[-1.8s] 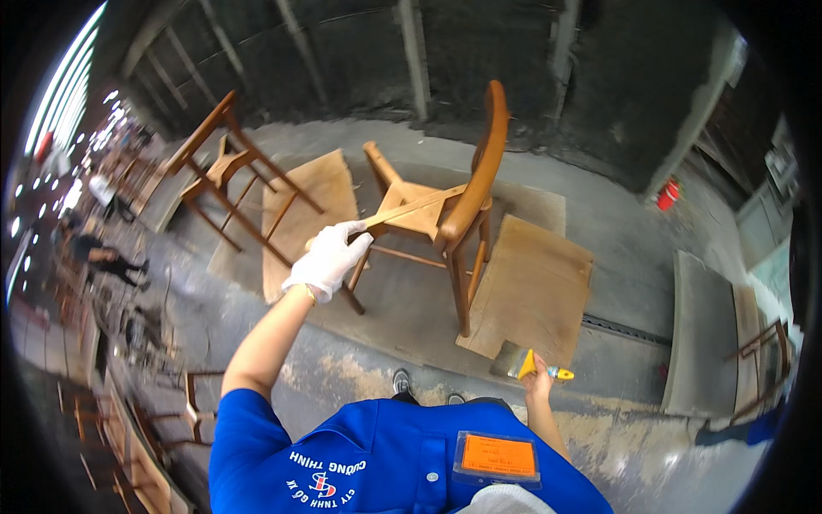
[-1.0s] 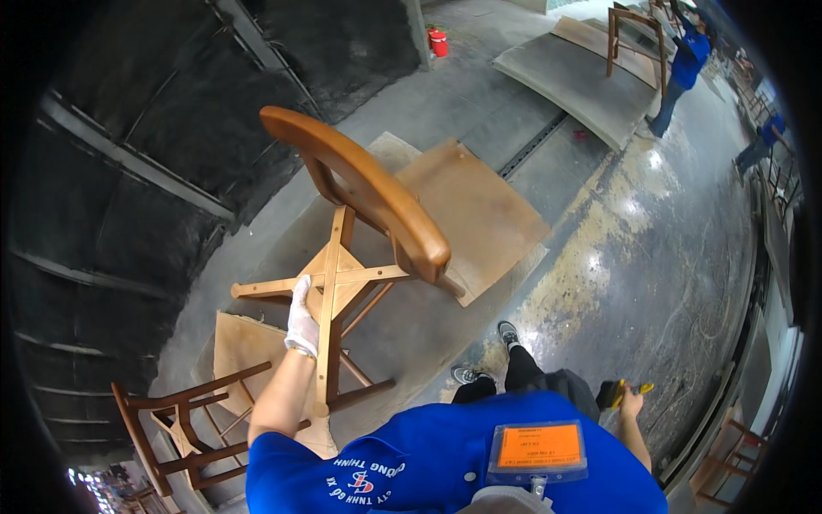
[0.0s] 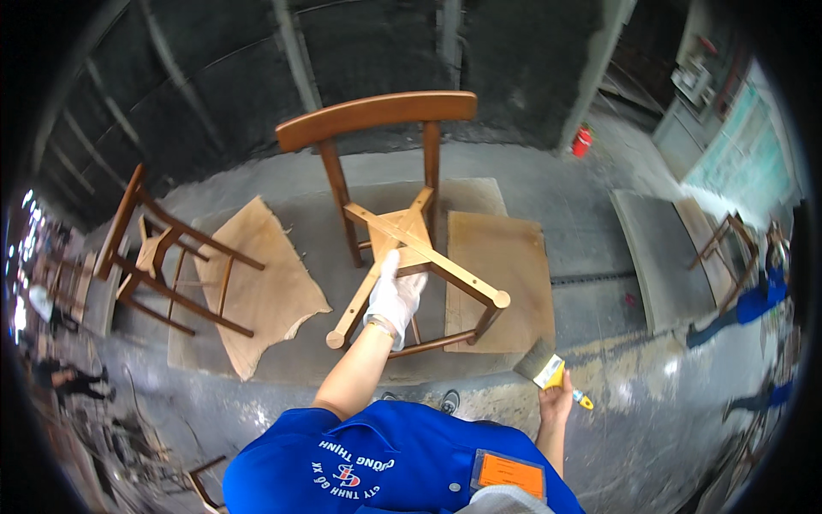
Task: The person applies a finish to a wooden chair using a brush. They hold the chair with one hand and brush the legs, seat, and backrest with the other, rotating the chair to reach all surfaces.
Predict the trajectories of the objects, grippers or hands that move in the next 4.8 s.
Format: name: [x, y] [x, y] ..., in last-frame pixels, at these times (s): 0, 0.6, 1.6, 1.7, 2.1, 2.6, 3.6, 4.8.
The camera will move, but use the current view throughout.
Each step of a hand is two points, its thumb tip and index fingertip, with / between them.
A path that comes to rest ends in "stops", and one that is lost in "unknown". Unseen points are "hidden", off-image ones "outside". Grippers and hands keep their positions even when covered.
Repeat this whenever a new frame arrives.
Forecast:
yellow-handled paintbrush: [552, 373] [498, 115] [466, 111] [441, 110] [407, 114] [350, 201] [435, 159] [570, 294]
left hand: [394, 255]/[406, 255] [365, 316]/[344, 286] [366, 314]/[360, 295] [366, 314]/[361, 295] [368, 313]/[363, 298] [366, 313]/[359, 297] [365, 314]/[351, 290] [318, 275]/[301, 265]
right hand: [568, 372]/[560, 365] [483, 119]/[483, 107] [445, 113]/[439, 114] [429, 121]/[421, 122] [398, 121]/[390, 120] [355, 208]/[356, 211] [438, 171]/[436, 171] [575, 304]/[583, 302]

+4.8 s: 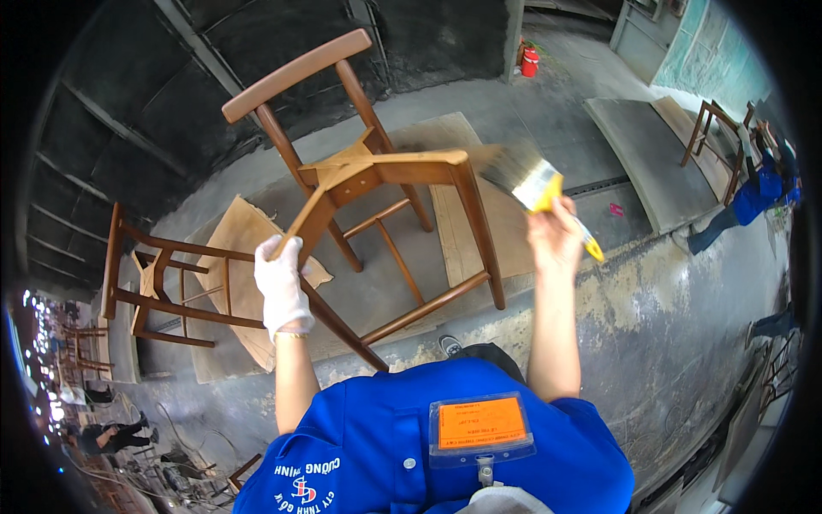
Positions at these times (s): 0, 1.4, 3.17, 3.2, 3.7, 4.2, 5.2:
wooden chair frame with cross-braced seat: [353, 173] [333, 142] [337, 166] [338, 165] [333, 161] [320, 177] [348, 167]
yellow-handled paintbrush: [546, 195] [386, 288] [375, 367] [377, 370] [393, 318] [287, 262] [462, 260]
left hand: [296, 239]/[281, 236] [236, 144]/[266, 153] [283, 153]/[275, 143] [281, 152]/[273, 141] [280, 166]/[274, 155] [272, 161]/[299, 189] [291, 171]/[297, 155]
right hand: [554, 204]/[562, 200] [389, 295]/[391, 302] [377, 379]/[376, 378] [381, 384]/[381, 384] [397, 318]/[407, 318] [293, 275]/[295, 272] [463, 262]/[460, 264]

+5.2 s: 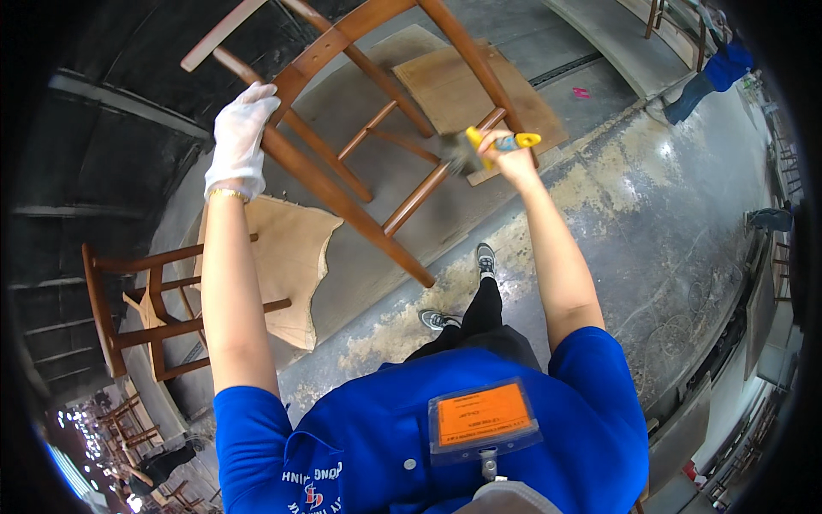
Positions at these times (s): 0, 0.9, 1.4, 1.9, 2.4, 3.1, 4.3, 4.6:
wooden chair frame with cross-braced seat: [337, 77] [384, 79] [336, 92] [349, 101] [363, 79] [316, 78] [316, 78] [320, 69]
yellow-handled paintbrush: [480, 146] [562, 206] [563, 197] [562, 190] [550, 179] [522, 111] [432, 45] [362, 119]
left hand: [273, 101]/[273, 86] [387, 141]/[392, 141] [367, 123]/[371, 129] [381, 151]/[371, 157] [290, 137]/[303, 157] [188, 110]/[192, 113] [193, 78]/[195, 87] [204, 68]/[201, 79]
right hand: [481, 149]/[481, 151] [564, 216]/[567, 211] [561, 203]/[563, 199] [559, 198]/[561, 192] [545, 185]/[548, 178] [523, 114]/[532, 113] [423, 58]/[428, 63] [368, 133]/[381, 130]

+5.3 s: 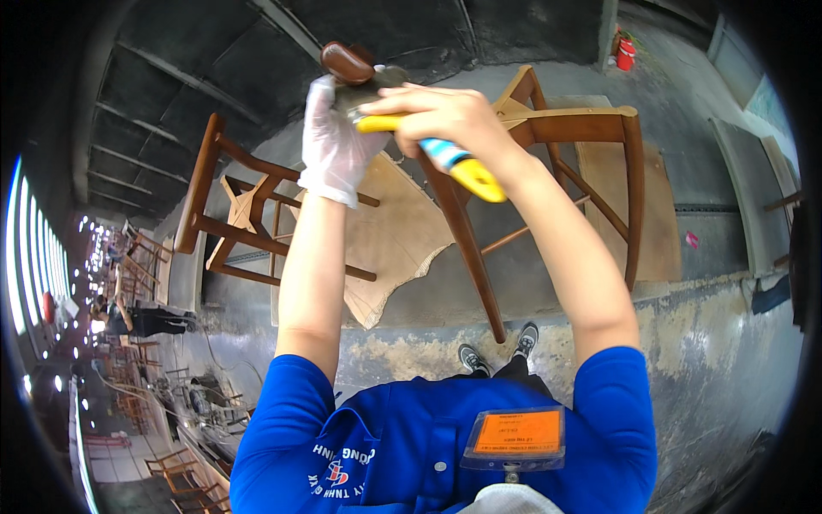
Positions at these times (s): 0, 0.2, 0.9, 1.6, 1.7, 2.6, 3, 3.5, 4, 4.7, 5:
wooden chair frame with cross-braced seat: [503, 122] [496, 121] [484, 125] [506, 135] [516, 133] [591, 156] stops
yellow-handled paintbrush: [411, 135] [428, 167] [512, 277] [604, 384] [615, 392] [682, 218] [654, 223] [575, 237] [767, 224] [614, 211] [536, 215]
left hand: [315, 87]/[359, 66] [326, 77]/[374, 66] [376, 51]/[377, 59] [397, 51]/[386, 57] [388, 64]/[383, 73] [616, 214]/[599, 190] [424, 361]/[415, 357] [442, 329]/[436, 324] [416, 339]/[412, 334] [444, 315]/[440, 312] [428, 328]/[426, 327]
right hand: [414, 140]/[410, 142] [435, 180]/[437, 178] [508, 272]/[516, 273] [608, 383]/[612, 381] [623, 390]/[626, 388] [688, 241]/[693, 242] [653, 229]/[660, 237] [568, 255]/[567, 273] [758, 211]/[760, 221] [600, 242]/[599, 245] [526, 232]/[520, 243]

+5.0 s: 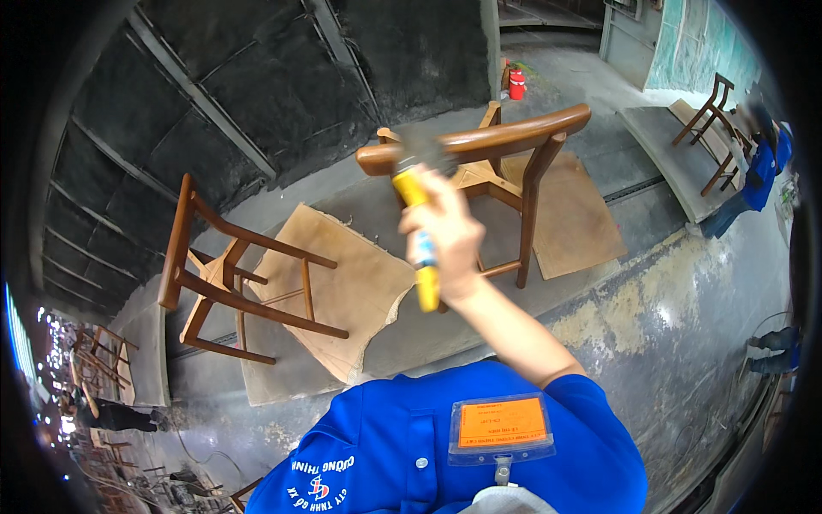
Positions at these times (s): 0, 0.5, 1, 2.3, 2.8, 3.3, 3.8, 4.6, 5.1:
wooden chair frame with cross-braced seat: [473, 173] [473, 173] [473, 173] [449, 141] [438, 130] [439, 125] [446, 125] stops
yellow-handled paintbrush: [419, 206] [418, 246] [471, 273] [574, 294] [585, 269] [533, 235] [539, 241] [459, 246] [519, 358]
left hand: [386, 364]/[384, 366] [362, 387]/[361, 386] [408, 266]/[396, 251] [395, 111]/[393, 128] [404, 120]/[389, 127] [407, 119]/[396, 125] [421, 124]/[411, 130] [400, 70]/[401, 81] [397, 59]/[398, 69]
right hand: [417, 219]/[413, 224] [398, 253]/[407, 261] [466, 266]/[475, 268] [576, 282]/[573, 288] [579, 267]/[584, 267] [522, 246]/[529, 245] [530, 249]/[535, 249] [464, 262]/[464, 260] [508, 357]/[508, 355]

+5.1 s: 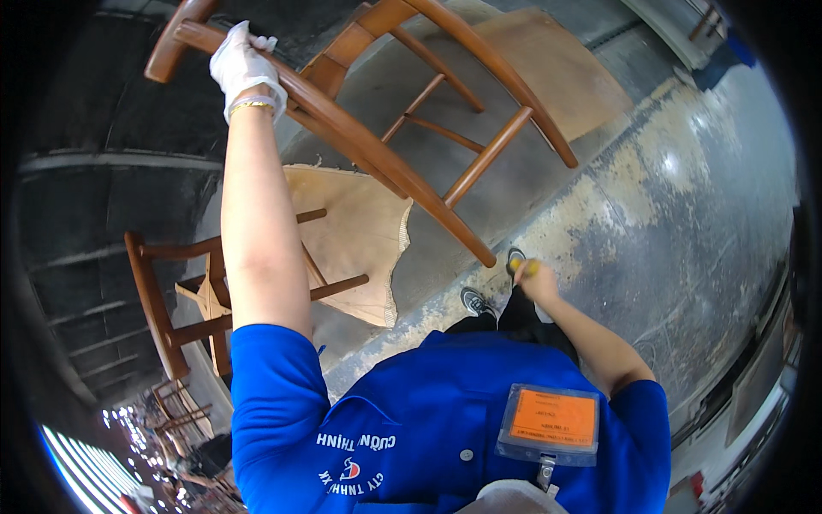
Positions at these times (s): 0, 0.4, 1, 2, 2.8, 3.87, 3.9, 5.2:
wooden chair frame with cross-braced seat: [347, 58] [356, 53] [361, 47] [373, 35] [393, 17] [493, 10] [493, 10] outside
yellow-handled paintbrush: [524, 270] [519, 268] [501, 167] [560, 114] [621, 172] [630, 226] [629, 227] [601, 174]
left hand: [245, 24]/[251, 33] [250, 21]/[259, 31] [274, 29]/[285, 34] [274, 44]/[281, 64] [258, 2]/[260, 22] [506, 49]/[467, 30] [479, 61]/[439, 42] [375, 52]/[359, 57]
right hand: [513, 272]/[511, 270] [513, 250]/[521, 249] [512, 182]/[507, 183] [550, 109]/[557, 105] [622, 163]/[625, 159] [629, 223]/[634, 216] [628, 224]/[632, 217] [604, 167]/[609, 166]

